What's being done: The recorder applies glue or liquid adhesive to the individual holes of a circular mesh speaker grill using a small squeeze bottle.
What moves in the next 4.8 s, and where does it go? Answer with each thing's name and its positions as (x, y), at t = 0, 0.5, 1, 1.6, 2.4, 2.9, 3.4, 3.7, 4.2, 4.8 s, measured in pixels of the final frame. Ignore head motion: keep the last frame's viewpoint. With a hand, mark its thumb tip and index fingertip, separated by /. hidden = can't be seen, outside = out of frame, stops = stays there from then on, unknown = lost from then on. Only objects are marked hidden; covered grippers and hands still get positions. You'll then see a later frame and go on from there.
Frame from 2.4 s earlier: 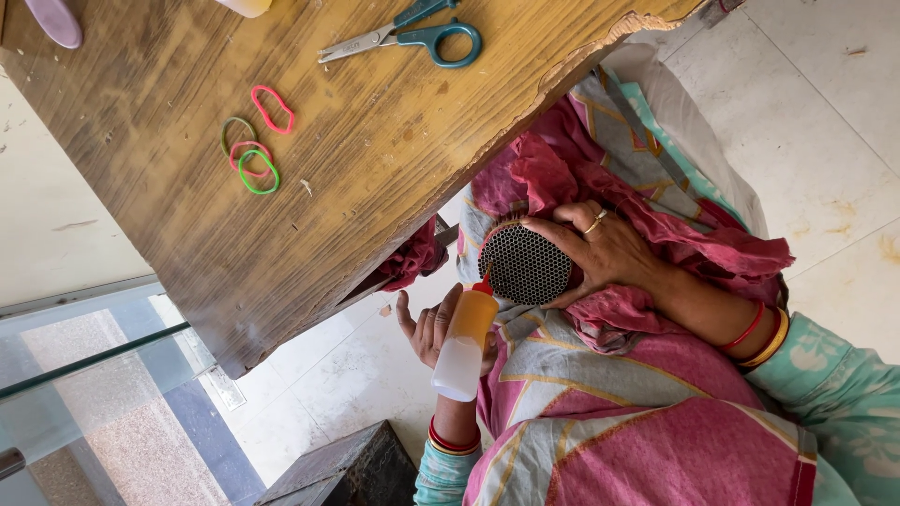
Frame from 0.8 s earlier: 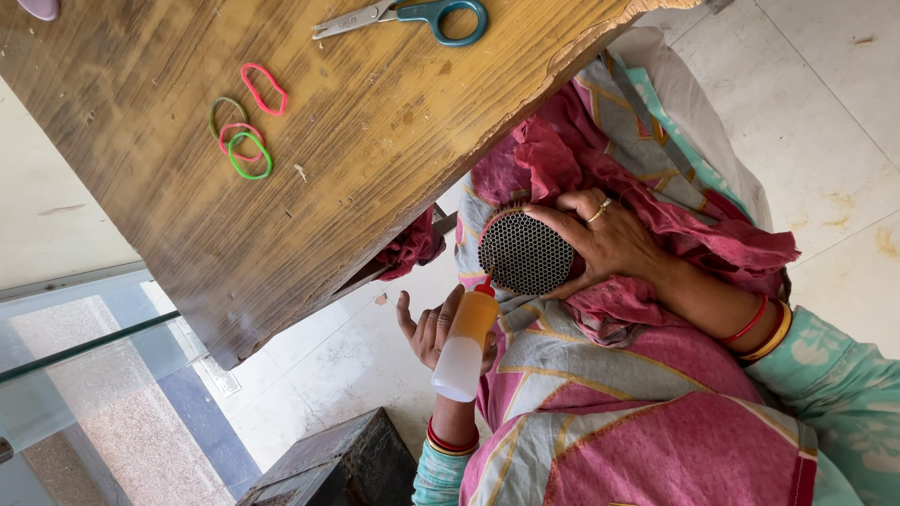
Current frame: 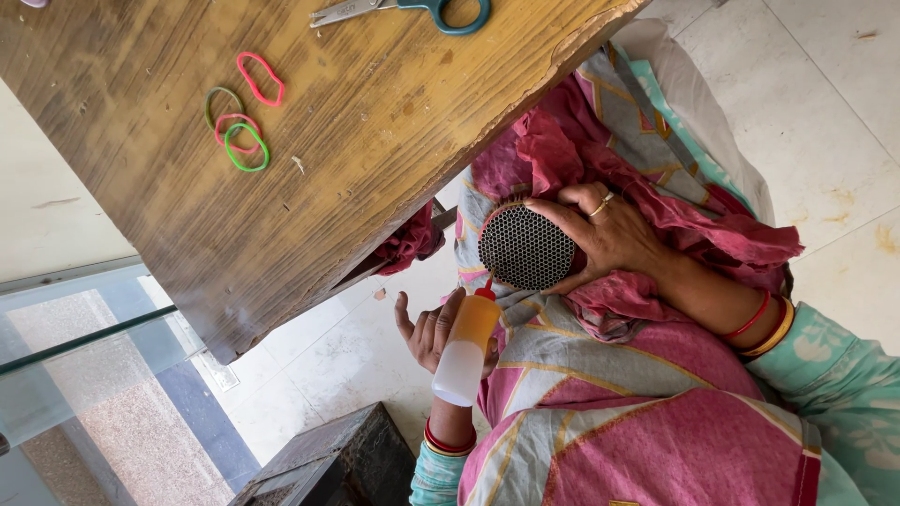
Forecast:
squeeze bottle with red nozzle: (467, 346) (465, 347) (455, 353) (480, 334) (479, 333) (442, 287) (439, 274) (445, 280) (445, 286) (453, 289)
round black mesh grill: (527, 246) (525, 245) (528, 250) (525, 251) (528, 250) (531, 242) (572, 247) (593, 246) (592, 249) (573, 261)
left hand: (491, 329)/(459, 289) (493, 333)/(457, 292) (478, 337)/(452, 294) (508, 317)/(470, 276) (507, 316)/(468, 277) (440, 289)/(457, 253) (415, 282)/(454, 233) (423, 292)/(460, 239) (427, 295)/(470, 239) (440, 295)/(462, 260)
right hand: (550, 293)/(535, 205) (548, 292)/(535, 204) (552, 295)/(535, 207) (551, 292)/(531, 209) (553, 292)/(533, 207) (551, 295)/(539, 192) (573, 291)/(611, 206) (584, 294)/(645, 201) (584, 295)/(642, 199) (585, 306)/(586, 218)

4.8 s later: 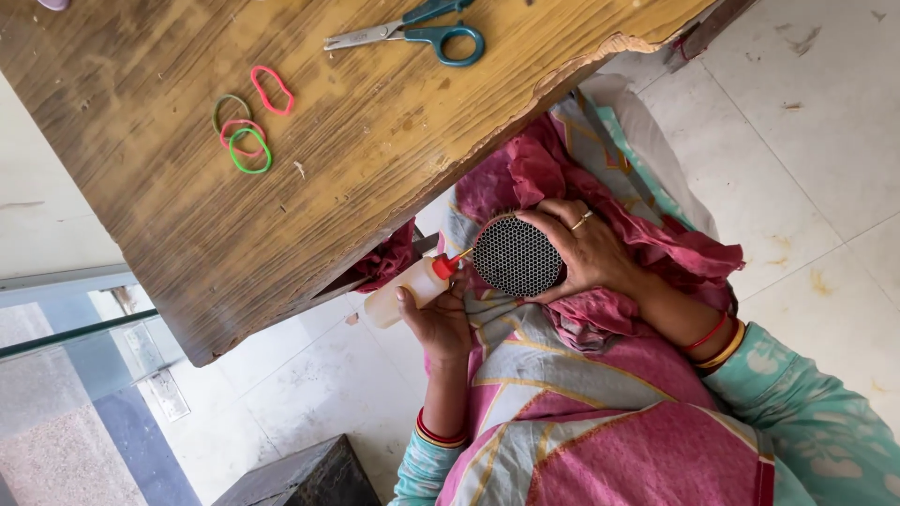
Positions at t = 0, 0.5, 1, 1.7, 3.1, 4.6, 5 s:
squeeze bottle with red nozzle: (411, 290) (431, 325) (438, 332) (447, 334) (458, 331) (447, 335) (450, 336)
left hand: (398, 293)/(420, 263) (456, 308)/(435, 279) (464, 316)/(441, 285) (475, 316)/(444, 284) (485, 312)/(453, 286) (476, 315)/(446, 289) (477, 316)/(442, 285)
right hand: (532, 300)/(525, 213) (528, 314)/(515, 231) stops

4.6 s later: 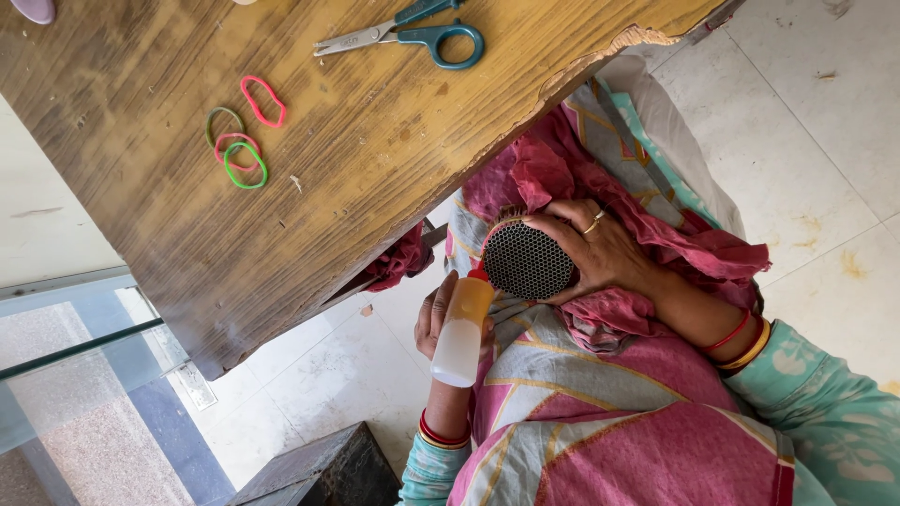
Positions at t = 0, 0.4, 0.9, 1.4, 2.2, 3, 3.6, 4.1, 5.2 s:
left hand: (494, 309)/(463, 280) (495, 311)/(459, 277) (497, 307)/(459, 273) (497, 311)/(463, 278) (489, 304)/(456, 274) (494, 312)/(460, 278) (489, 312)/(457, 280) (488, 314)/(459, 285) (495, 324)/(471, 297)

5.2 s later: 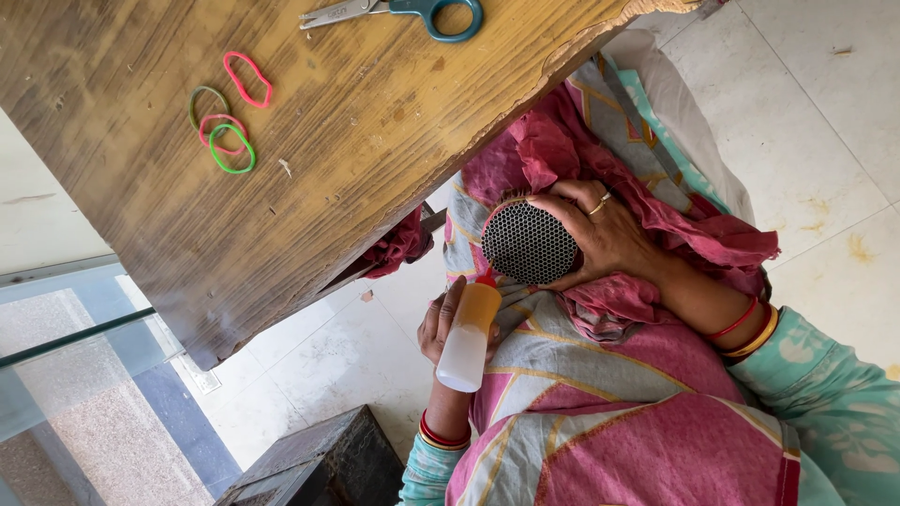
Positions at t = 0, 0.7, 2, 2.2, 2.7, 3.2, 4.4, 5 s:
left hand: (498, 315)/(473, 287) (495, 299)/(461, 271) (492, 306)/(462, 275) (493, 305)/(462, 274) (491, 305)/(460, 276) (484, 308)/(455, 277) (489, 301)/(463, 277) (483, 308)/(461, 282)

